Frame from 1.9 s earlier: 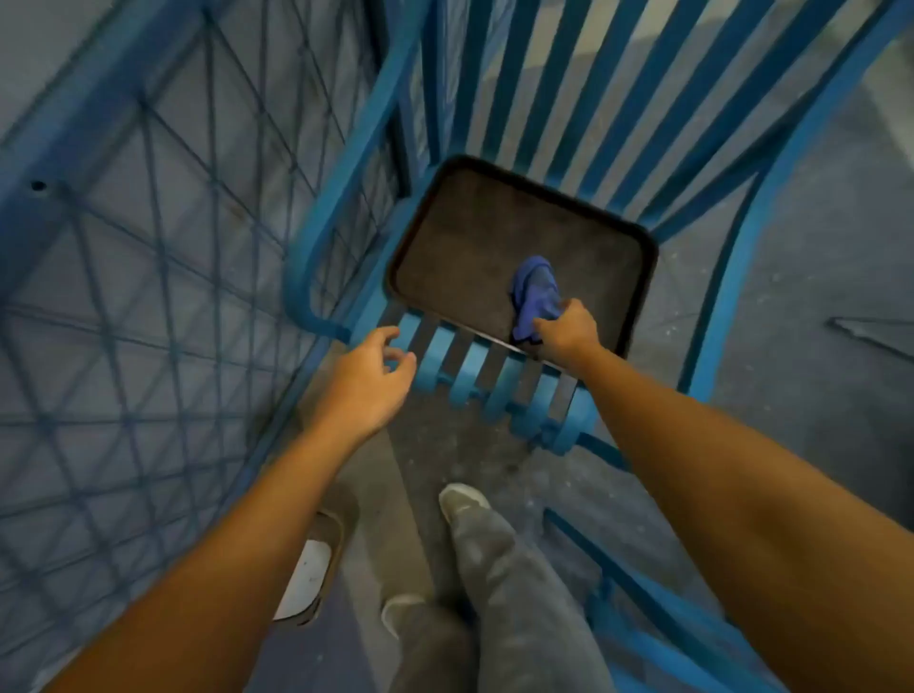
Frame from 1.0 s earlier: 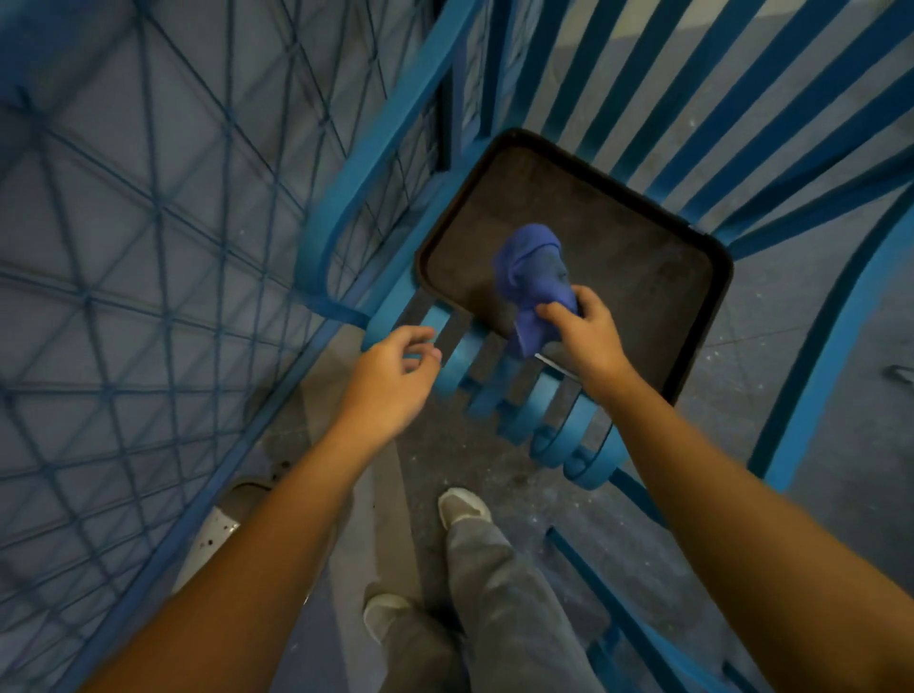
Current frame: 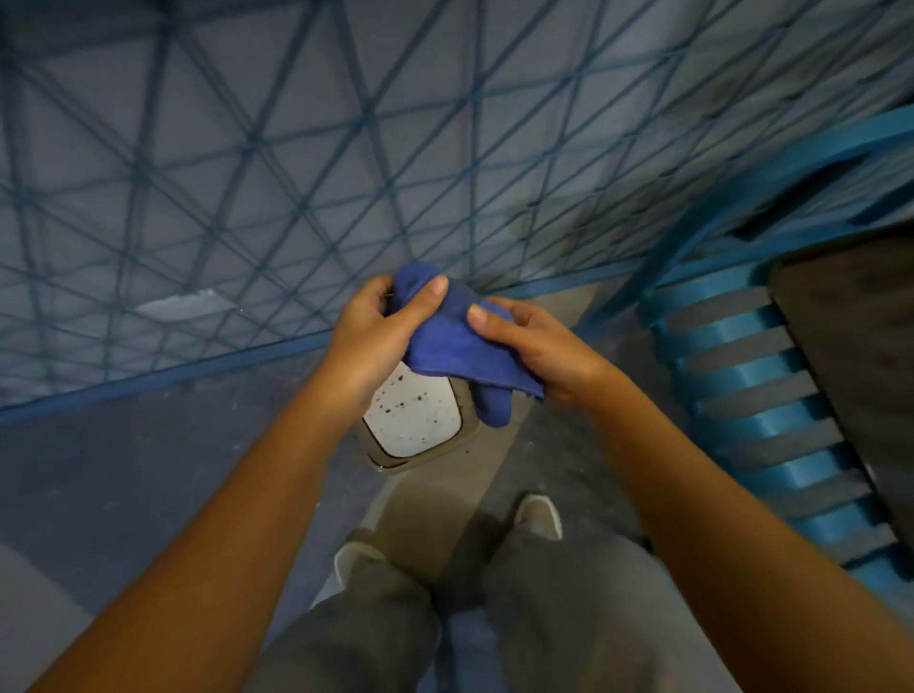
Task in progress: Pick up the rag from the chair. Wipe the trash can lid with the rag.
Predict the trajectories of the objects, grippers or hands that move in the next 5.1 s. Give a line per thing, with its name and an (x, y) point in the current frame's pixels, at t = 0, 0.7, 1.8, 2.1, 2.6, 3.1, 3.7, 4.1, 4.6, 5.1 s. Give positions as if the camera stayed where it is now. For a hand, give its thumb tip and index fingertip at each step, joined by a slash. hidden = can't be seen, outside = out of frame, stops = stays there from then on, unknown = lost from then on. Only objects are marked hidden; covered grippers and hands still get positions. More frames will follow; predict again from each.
blue rag: (460, 340) (435, 492) (482, 469) (483, 406) (431, 376) (420, 387) (430, 382) (424, 394) (429, 397) (438, 398)
left hand: (445, 280)/(437, 284) (383, 439)/(397, 450) (383, 495)/(359, 460) (395, 440)/(369, 401) (402, 406)/(363, 354) (399, 408)/(367, 358) stops
right hand: (457, 315)/(460, 331) (416, 474)/(397, 477) (466, 438)/(494, 428) (470, 389)/(481, 373) (416, 378)/(426, 334) (413, 392)/(414, 355) (419, 384)/(425, 344) (411, 398)/(420, 354) (422, 400)/(427, 363) (431, 401)/(440, 363)

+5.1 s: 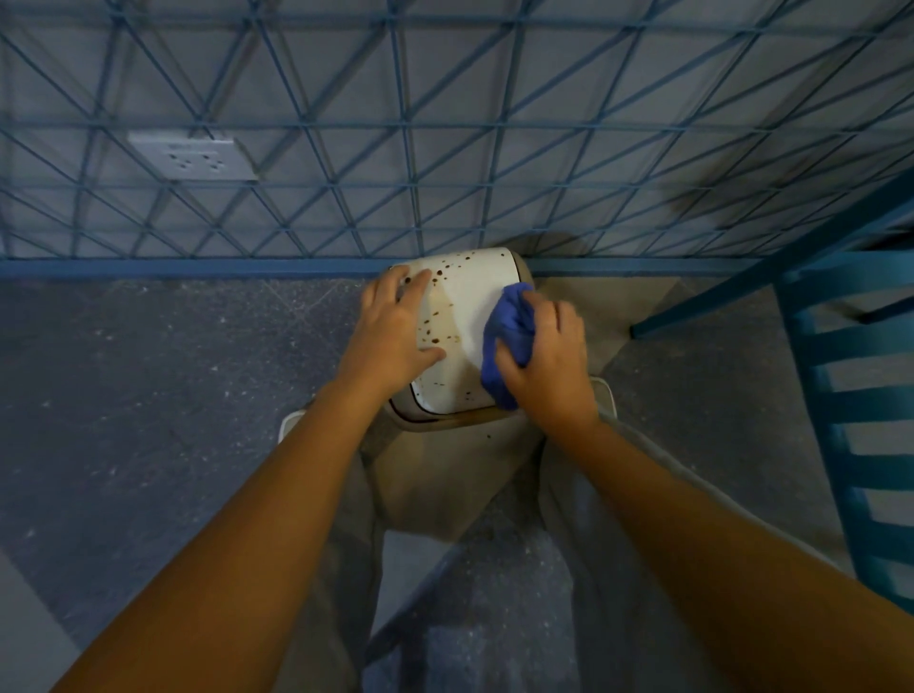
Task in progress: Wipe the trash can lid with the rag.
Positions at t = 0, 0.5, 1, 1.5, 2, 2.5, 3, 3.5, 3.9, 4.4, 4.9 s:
blue rag: (508, 340) (489, 344) (458, 311) (445, 299) (423, 296) (415, 297) (404, 301) (403, 324) (409, 326) (401, 323) (396, 352)
left hand: (446, 346)/(424, 262) (440, 334)/(422, 261) (473, 293)/(446, 255) (453, 327)/(442, 275) (428, 329)/(427, 279) (421, 322)/(411, 268) (413, 327)/(397, 274) (409, 328)/(382, 285) (418, 341)/(399, 293) (407, 324)/(384, 282) (393, 322)/(365, 317)
right hand: (500, 341)/(521, 294) (475, 340)/(503, 290) (516, 252)/(453, 270) (478, 336)/(490, 266) stops

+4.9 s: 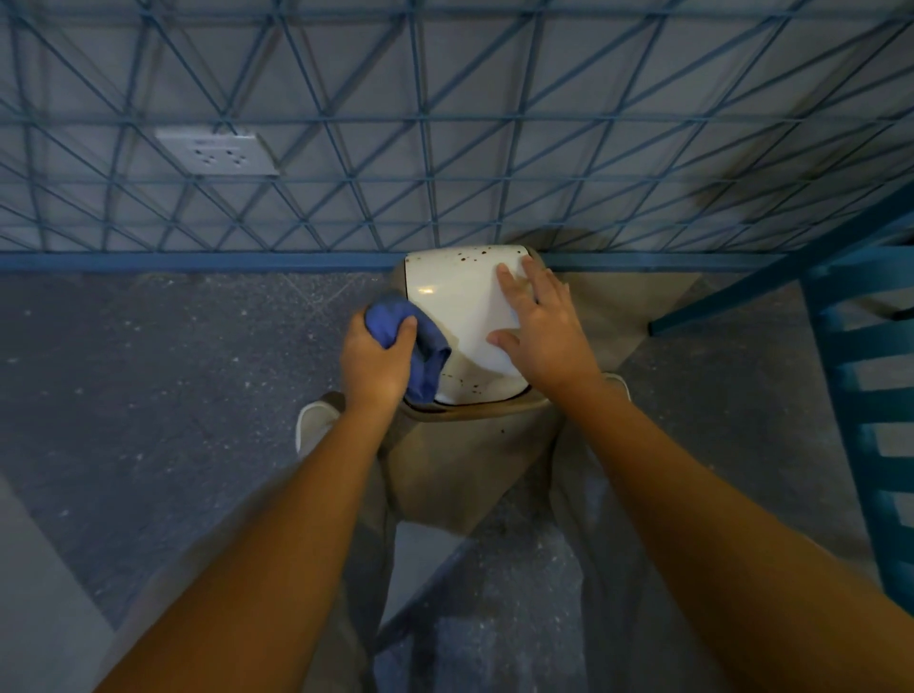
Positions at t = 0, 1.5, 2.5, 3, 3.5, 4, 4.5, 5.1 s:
blue rag: (411, 344) (544, 305) (555, 348) (542, 388) (542, 381) (540, 369) (536, 414) (500, 399)
left hand: (408, 315)/(381, 310) (488, 299)/(496, 271) (533, 304)/(551, 259) (533, 303)/(550, 257) (533, 302)/(550, 257) (535, 309)/(552, 264) (493, 293)/(501, 262) (455, 331)/(475, 287)
right hand: (491, 328)/(505, 257) (532, 274)/(552, 261) (551, 327)/(568, 300) (542, 372)/(561, 350) (536, 372)/(560, 343) (532, 362)/(556, 328) (532, 399)/(555, 371) (486, 418)/(500, 381)

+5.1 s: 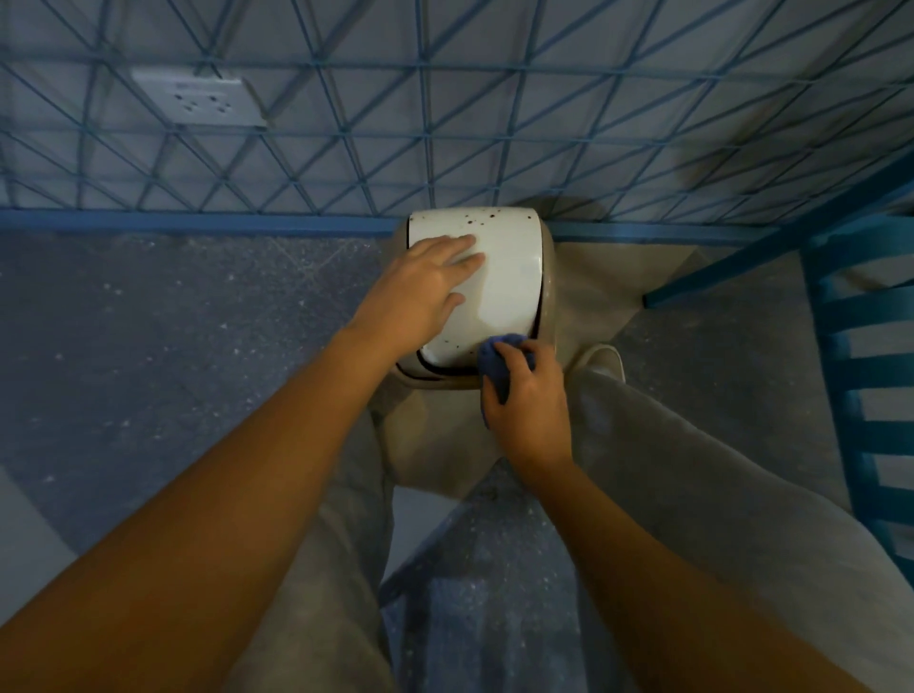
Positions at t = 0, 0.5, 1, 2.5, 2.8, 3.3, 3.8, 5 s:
blue rag: (500, 363) (497, 380) (459, 378) (424, 389) (410, 362) (416, 372) (480, 393) (485, 267)
left hand: (456, 293)/(477, 247) (456, 286)/(480, 245) (454, 282)/(479, 243) (445, 273)/(475, 245) (445, 261)/(474, 240) (436, 262)/(471, 238) (424, 266)/(469, 234) (488, 254)/(486, 238)
right hand: (485, 382)/(499, 345) (483, 381)/(497, 352) (451, 391)/(461, 360) (429, 397)/(431, 373) (419, 383)/(417, 350) (430, 394)/(423, 361) (488, 414)/(486, 388) (537, 243)/(523, 247)

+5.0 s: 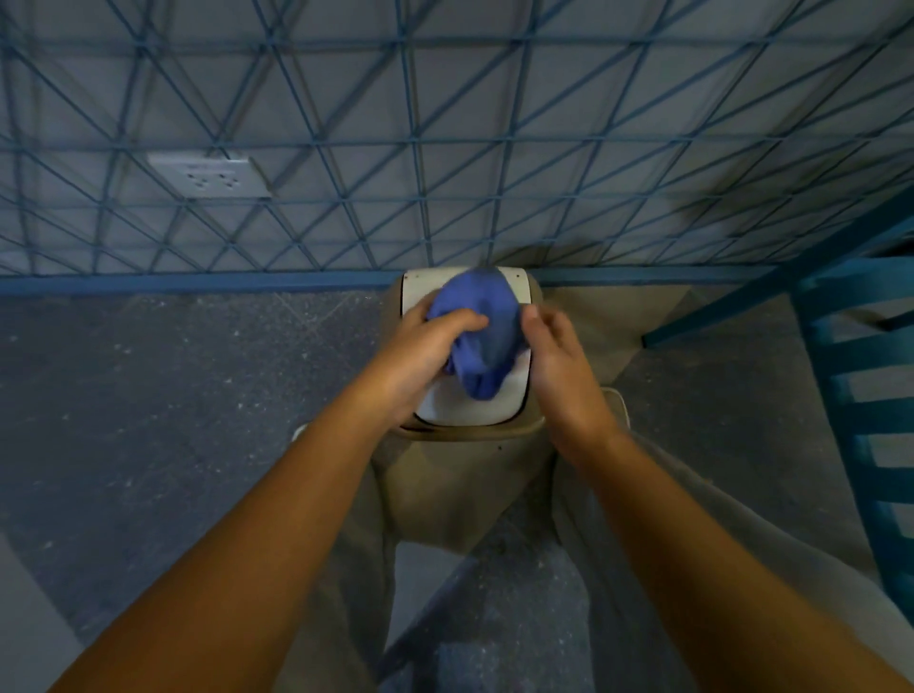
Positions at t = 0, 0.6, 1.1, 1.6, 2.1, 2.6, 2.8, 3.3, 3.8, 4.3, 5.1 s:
blue rag: (477, 329) (555, 331) (582, 394) (532, 383) (535, 346) (529, 337) (533, 346) (530, 350) (524, 398) (524, 390) (514, 418)
left hand: (479, 317)/(478, 300) (557, 358)/(550, 285) (532, 396)/(529, 315) (514, 393)/(515, 292) stops
right hand: (526, 304)/(515, 305) (550, 301)/(556, 298) (586, 360)/(596, 358) (530, 381)/(533, 356) (532, 329)/(533, 320) (531, 313)/(523, 316) (533, 322)/(525, 334) (528, 329)/(528, 324) (523, 379)/(523, 374) (526, 373)/(529, 365) (519, 404)/(525, 394)

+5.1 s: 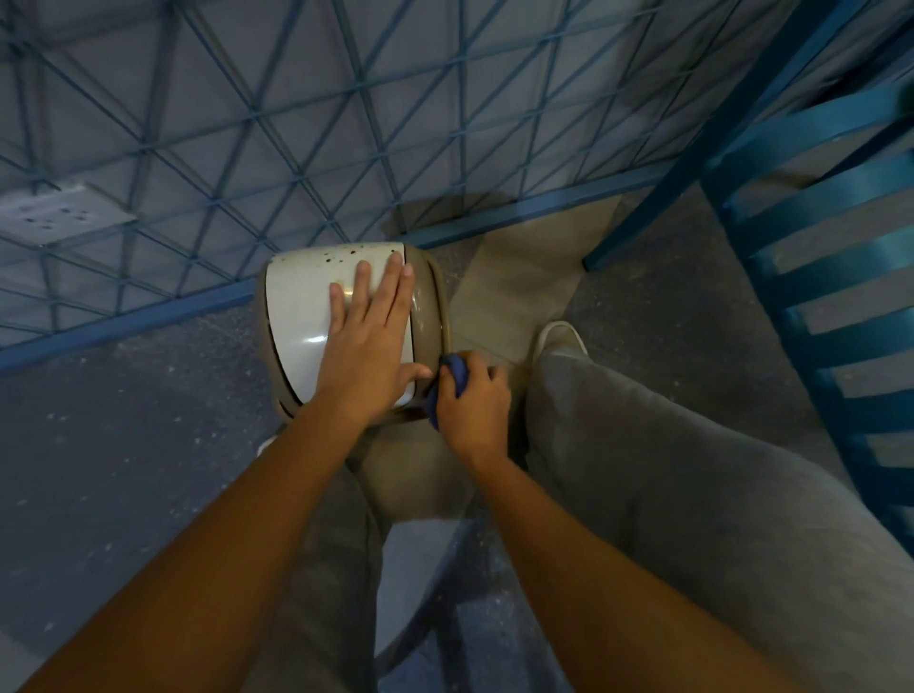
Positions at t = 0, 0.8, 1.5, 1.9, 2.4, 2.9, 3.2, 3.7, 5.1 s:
blue rag: (447, 384) (456, 330) (415, 366) (217, 379) (247, 406) (261, 367) (274, 379) (273, 373) (375, 447)
left hand: (433, 360)/(404, 258) (432, 361)/(403, 257) (397, 303)/(406, 297) (212, 335)/(215, 358) (226, 397)/(230, 410) (257, 352)/(264, 356) (266, 362)/(269, 364) (266, 353)/(267, 355) (379, 436)/(373, 438)
right hand: (446, 370)/(454, 357) (446, 319)/(451, 308) (411, 318)/(405, 321) (330, 315)/(399, 246) (345, 322)/(411, 230) (363, 339)/(421, 237) (349, 326)/(415, 233) (355, 289)/(418, 229) (351, 297)/(413, 235)

